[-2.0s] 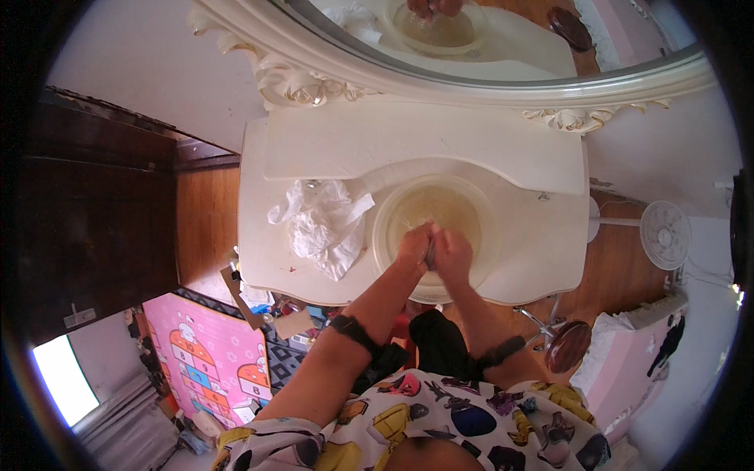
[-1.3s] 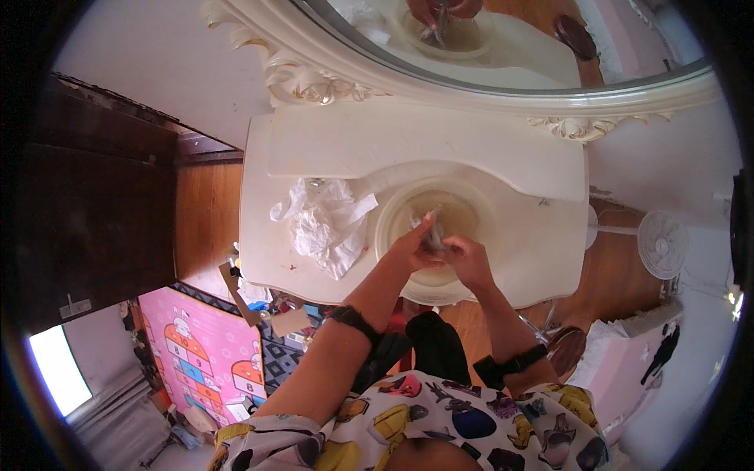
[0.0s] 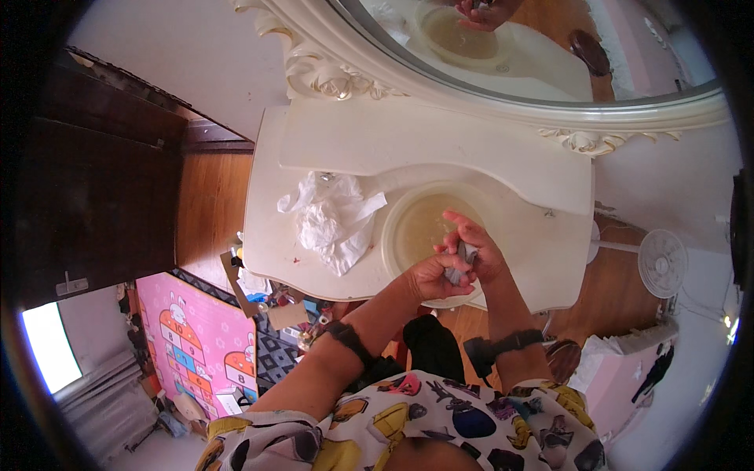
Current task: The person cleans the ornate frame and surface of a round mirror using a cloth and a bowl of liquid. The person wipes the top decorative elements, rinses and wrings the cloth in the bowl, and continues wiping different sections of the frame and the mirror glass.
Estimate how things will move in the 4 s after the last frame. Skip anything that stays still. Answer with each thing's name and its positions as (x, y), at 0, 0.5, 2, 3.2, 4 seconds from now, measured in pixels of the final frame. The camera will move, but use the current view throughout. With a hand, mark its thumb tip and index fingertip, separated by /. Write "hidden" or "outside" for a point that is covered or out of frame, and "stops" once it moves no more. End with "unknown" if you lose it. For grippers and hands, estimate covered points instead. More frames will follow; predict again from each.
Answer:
light grey cleaning cloth: (459, 261) (452, 246) (458, 244) (509, 208) (581, 160)
left hand: (468, 265)/(466, 256) (450, 257)/(444, 250) (460, 252)/(453, 246) (511, 209)/(496, 181) outside/(598, 25)
right hand: (460, 221)/(442, 218) (460, 219)/(453, 225) (477, 204)/(468, 216) (539, 207)/(526, 201) (648, 176)/(622, 134)

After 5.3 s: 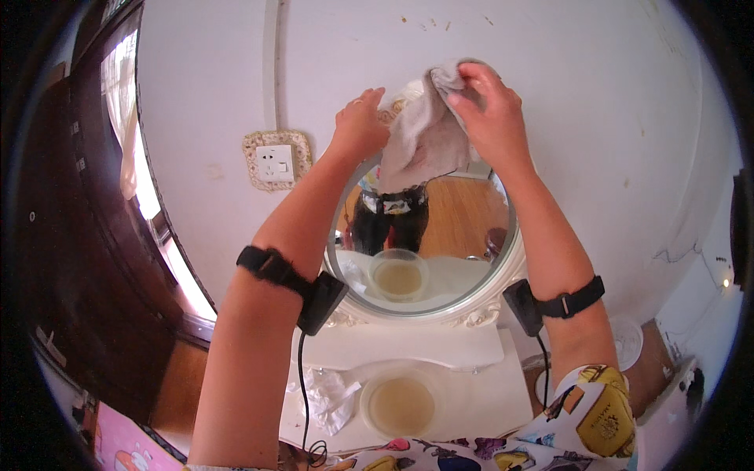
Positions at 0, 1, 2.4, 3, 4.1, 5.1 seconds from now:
light grey cleaning cloth: (426, 132) (427, 128) (440, 122) (431, 119) (429, 113) (461, 117)
left hand: (387, 124)/(377, 87) (402, 136)/(390, 105) (408, 135)/(392, 105) (407, 132)/(391, 101) (380, 136)/(363, 106) (418, 130)/(395, 95)
right hand: (455, 96)/(463, 70) (422, 99)/(408, 81) (425, 101)/(405, 74) (419, 98)/(405, 74) (413, 89)/(409, 75) (462, 86)/(453, 63)

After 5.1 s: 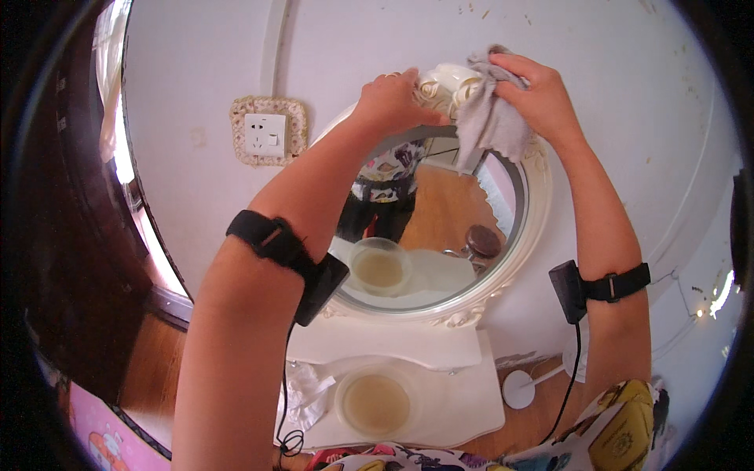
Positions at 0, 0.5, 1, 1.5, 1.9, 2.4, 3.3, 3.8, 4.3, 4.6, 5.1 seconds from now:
light grey cleaning cloth: (491, 114) (442, 113) (544, 111) (466, 94) (458, 85) (525, 172) (465, 96) (491, 100) (493, 88) (492, 103) (490, 115)
left hand: (438, 119)/(415, 76) (425, 110)/(412, 92) (445, 118)/(416, 90) (437, 117)/(410, 94) (438, 120)/(413, 97) (444, 106)/(419, 75) (491, 85)/(497, 62) (502, 79)/(498, 62) (506, 94)/(498, 71) (511, 96)/(494, 83) (506, 96)/(506, 86)
right hand: (500, 82)/(493, 54) (447, 83)/(435, 60) (548, 82)/(546, 57) (472, 66)/(454, 58) (476, 73)/(465, 66) (539, 150)/(532, 125) (509, 134)/(511, 110) (502, 130)/(513, 110) (499, 132)/(512, 111) stops

